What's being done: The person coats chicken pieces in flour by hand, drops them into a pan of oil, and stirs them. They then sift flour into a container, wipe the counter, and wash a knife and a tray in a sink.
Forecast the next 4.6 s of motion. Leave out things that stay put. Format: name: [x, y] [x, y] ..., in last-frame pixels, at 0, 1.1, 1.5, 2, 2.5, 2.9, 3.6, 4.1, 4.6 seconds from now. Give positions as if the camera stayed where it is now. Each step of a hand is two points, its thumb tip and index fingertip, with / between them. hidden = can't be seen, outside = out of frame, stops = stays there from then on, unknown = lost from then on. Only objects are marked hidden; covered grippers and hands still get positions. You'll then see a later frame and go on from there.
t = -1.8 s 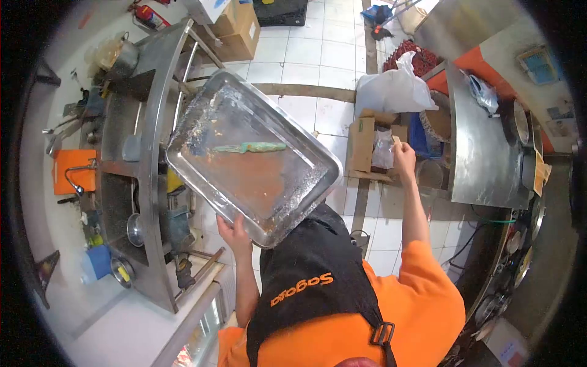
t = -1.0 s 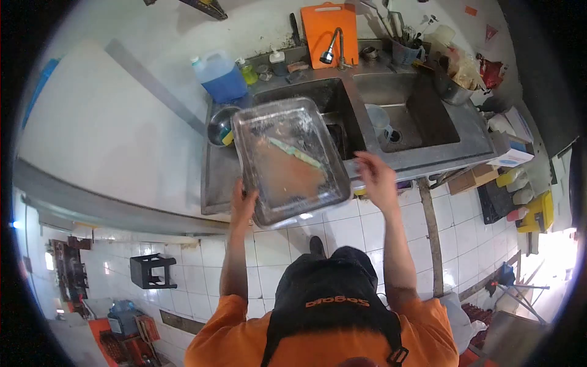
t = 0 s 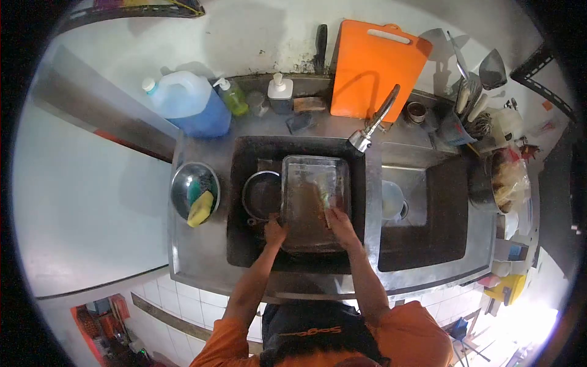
small knife with mint-green handle: [324, 199] [332, 168] [323, 152] [333, 157] [337, 159] [335, 159] [331, 157] [329, 155] [330, 160]
left hand: [289, 218]/[281, 211] [336, 162]/[338, 154] [332, 157]/[340, 155] [335, 160]/[342, 160] [339, 164]/[344, 162] [336, 164]/[342, 161] [338, 160]/[340, 155] [337, 162]/[338, 155] [335, 164]/[334, 156]
right hand: [328, 211]/[324, 210] [347, 168]/[340, 171] [340, 167]/[335, 170] [344, 170]/[333, 171] [343, 166]/[337, 166] [342, 166]/[335, 165] [338, 174]/[332, 174] [338, 177]/[334, 177] [336, 180]/[329, 171]

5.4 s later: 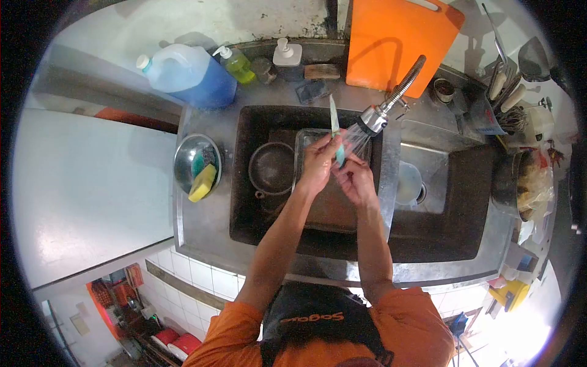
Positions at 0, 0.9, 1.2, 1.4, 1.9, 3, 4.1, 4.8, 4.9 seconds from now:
small knife with mint-green handle: [337, 132] [333, 132] [329, 136] [335, 133] [335, 145] [317, 160] [206, 225] stops
left hand: [338, 138]/[344, 133] [342, 137]/[340, 135] [340, 136]/[337, 131] [335, 140]/[338, 132] [335, 155]/[332, 144] [318, 167]/[319, 159] [339, 163]/[324, 145] [352, 143]/[345, 143] [353, 144]/[345, 142]
right hand: [345, 164]/[338, 148] [342, 172]/[334, 156] [339, 173]/[331, 159] [339, 172]/[332, 161] [347, 156]/[345, 152] [350, 150]/[343, 149] [348, 120]/[341, 115] [278, 224]/[272, 203] [305, 184]/[305, 171]

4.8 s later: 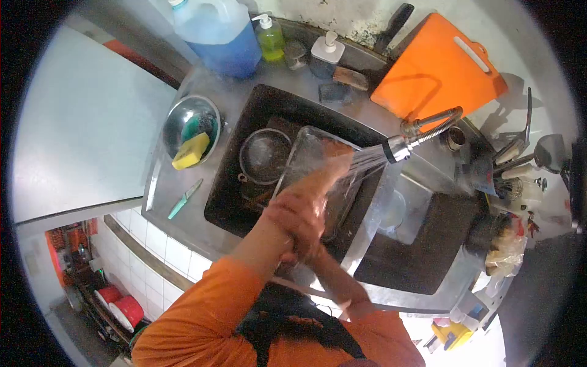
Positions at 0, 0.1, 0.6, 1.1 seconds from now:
flexible chrome faucet spout: [426, 136] [426, 136] [423, 136] [419, 125]
left hand: [354, 157]/[346, 154] [355, 158]/[347, 153] [295, 183]/[287, 171] [281, 181]/[284, 168]
right hand: [282, 228]/[281, 203] [305, 185]/[308, 172] [406, 145]/[402, 132] [353, 157]/[358, 145]

